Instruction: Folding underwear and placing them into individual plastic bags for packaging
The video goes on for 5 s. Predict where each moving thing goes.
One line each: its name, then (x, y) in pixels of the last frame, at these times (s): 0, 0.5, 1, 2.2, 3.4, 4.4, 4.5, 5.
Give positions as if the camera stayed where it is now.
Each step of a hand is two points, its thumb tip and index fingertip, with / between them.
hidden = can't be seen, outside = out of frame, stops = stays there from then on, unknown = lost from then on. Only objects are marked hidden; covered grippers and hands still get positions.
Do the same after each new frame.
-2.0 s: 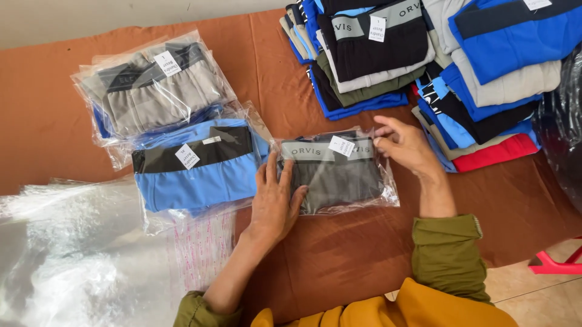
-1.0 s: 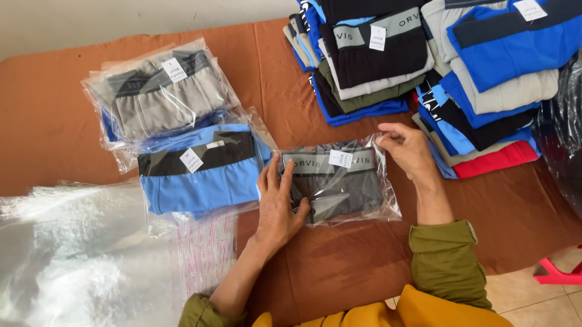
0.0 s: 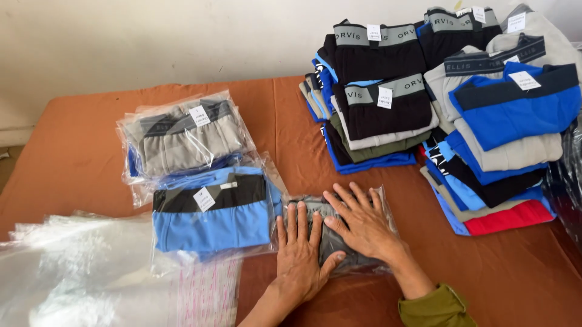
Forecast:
bagged gray Orvis underwear: (335, 233) (337, 233) (340, 233) (344, 237) (345, 209) (279, 111) (276, 106) (283, 124)
left hand: (342, 253)/(315, 214) (340, 252)/(314, 213) (340, 250)/(314, 211) (306, 244)/(289, 214) (304, 217)/(299, 215) (250, 121)/(244, 113) (246, 119)/(241, 111) (278, 137)/(249, 117)
right hand: (328, 220)/(328, 194) (337, 216)/(339, 184) (342, 212)/(345, 186) (370, 205)/(386, 197) (378, 207)/(376, 171) (367, 191)/(369, 168) (365, 192)/(368, 168) (362, 195)/(364, 174)

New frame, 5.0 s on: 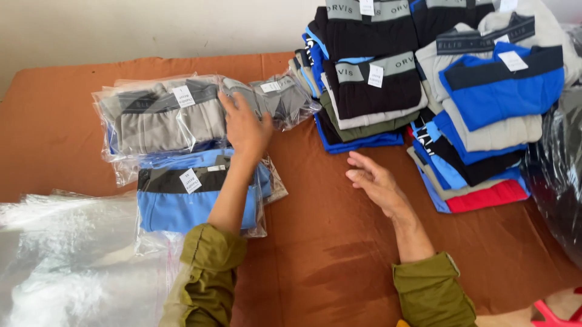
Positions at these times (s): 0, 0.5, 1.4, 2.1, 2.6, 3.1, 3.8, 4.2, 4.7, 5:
bagged gray Orvis underwear: (271, 102) (261, 88) (270, 94) stops
clear plastic bag: hidden hidden hidden (114, 273) (179, 283) (280, 202) (319, 250) (322, 233) (318, 225) (315, 211)
left hand: (265, 116)/(235, 95) (266, 120)/(260, 106) (355, 254)/(361, 226) (360, 254)/(359, 225) (356, 258)/(354, 232) (316, 203)/(324, 207) (325, 237)/(336, 209) (285, 212)/(311, 190) (279, 182)/(293, 170) (262, 174)/(284, 163)
right hand: (350, 174)/(352, 153) (341, 175)/(340, 158) (254, 221)/(247, 215) (144, 321)/(167, 311) (238, 215)/(225, 210) (383, 151)/(376, 146) (333, 188)/(324, 186) (355, 164)/(356, 154) (352, 171)/(345, 169) (380, 148)/(366, 146)

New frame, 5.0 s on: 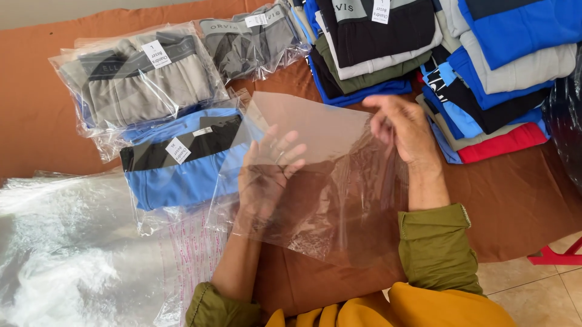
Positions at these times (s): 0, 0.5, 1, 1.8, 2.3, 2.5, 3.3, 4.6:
clear plastic bag: (314, 177) (324, 146) (327, 178) (317, 158) (307, 150) (308, 152) (312, 142) (310, 136)
black Orvis underwear: (382, 26) (382, 26) (382, 26) (382, 26) (382, 26) (382, 26) (382, 26) (395, 11)
left hand: (251, 141)/(275, 126) (191, 150)/(234, 115) (284, 149)/(266, 124) (314, 167)/(296, 140) (330, 173)/(312, 158) (347, 212)/(330, 196) (324, 186)/(330, 179) (339, 192)/(334, 181)
right hand: (385, 100)/(368, 98) (386, 94)/(380, 93) (368, 138)/(367, 145) (352, 110)/(350, 103) (365, 131)/(361, 132) (365, 135)/(360, 133) (368, 136)/(363, 130) (378, 43)/(387, 45)

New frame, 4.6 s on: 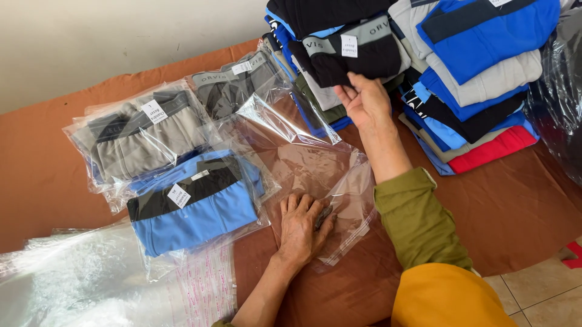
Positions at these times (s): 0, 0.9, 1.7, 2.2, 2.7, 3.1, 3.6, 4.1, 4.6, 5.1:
clear plastic bag: (298, 165) (306, 184) (306, 184) (306, 184) (298, 174) (294, 169) (295, 168) (293, 153) (292, 142) (286, 144)
black Orvis underwear: (350, 53) (319, 160) (315, 176) (322, 170) (338, 162) (337, 161) (340, 168) (346, 200) (318, 189) (304, 169)
left hand: (335, 213)/(329, 204) (309, 194)/(307, 200) (319, 203)/(300, 184) (315, 197)/(308, 194) (285, 187)/(274, 167) (331, 220)/(313, 212) (327, 219)/(322, 217) (303, 190)/(307, 198) (303, 189)/(307, 187) (346, 220)/(346, 217)
right hand: (352, 71)/(361, 71) (354, 145)/(350, 143) (332, 175)/(327, 159) (333, 176)/(331, 162) (352, 162)/(347, 154) (351, 163)/(347, 155) (354, 168)/(348, 158) (370, 198)/(353, 189) (328, 199)/(326, 187) (317, 190)/(313, 166)

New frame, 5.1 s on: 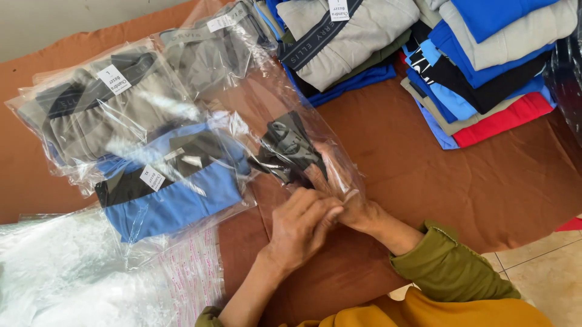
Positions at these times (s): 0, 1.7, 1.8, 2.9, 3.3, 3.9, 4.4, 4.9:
clear plastic bag: (268, 123) (269, 125) (278, 129) (278, 145) (281, 148) (280, 137) (282, 144) (306, 171)
black Orvis underwear: (291, 153) (269, 139) (284, 139) (279, 142) (288, 140) (265, 126) (268, 129) (283, 146)
left hand: (341, 207)/(341, 204) (322, 204)/(335, 172) (327, 219)/(347, 188) (341, 224)/(360, 189) (340, 227)/(359, 187) (335, 231)/(363, 194) (361, 246)/(349, 175) (360, 262)/(348, 206)
right hand: (308, 175)/(303, 146) (313, 128)/(289, 114) (297, 167)/(297, 134) (294, 182)/(291, 154) (302, 205)/(287, 173) (276, 180)/(265, 148) (389, 200)/(401, 204) (374, 161)/(376, 165)

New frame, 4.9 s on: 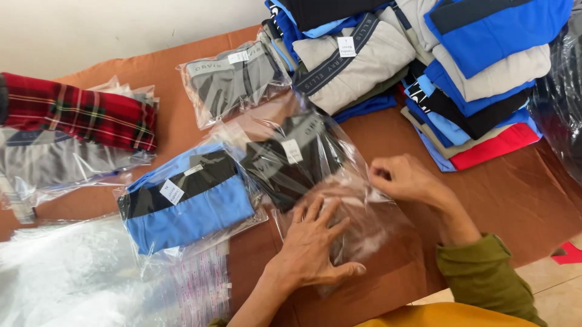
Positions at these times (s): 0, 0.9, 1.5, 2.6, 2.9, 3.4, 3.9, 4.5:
clear plastic bag: (314, 186) (335, 225) (336, 222) (338, 217) (341, 218) (347, 210) (348, 209) (344, 214)
black Orvis underwear: (295, 161) (322, 202) (324, 202) (328, 190) (329, 187) (334, 181) stops
left hand: (363, 272)/(353, 221) (264, 177)/(256, 173) (260, 173)/(248, 160) (377, 252)/(365, 199) (374, 252)/(359, 196) (382, 270)/(374, 230) (296, 220)/(277, 224) (297, 216)/(288, 211)
right hand: (377, 181)/(379, 184) (364, 145)/(361, 147) (364, 129)/(362, 131) (366, 131)/(365, 129) (369, 130)/(368, 132) (381, 147)/(394, 138) (393, 184)/(395, 186) (394, 186)/(398, 190)

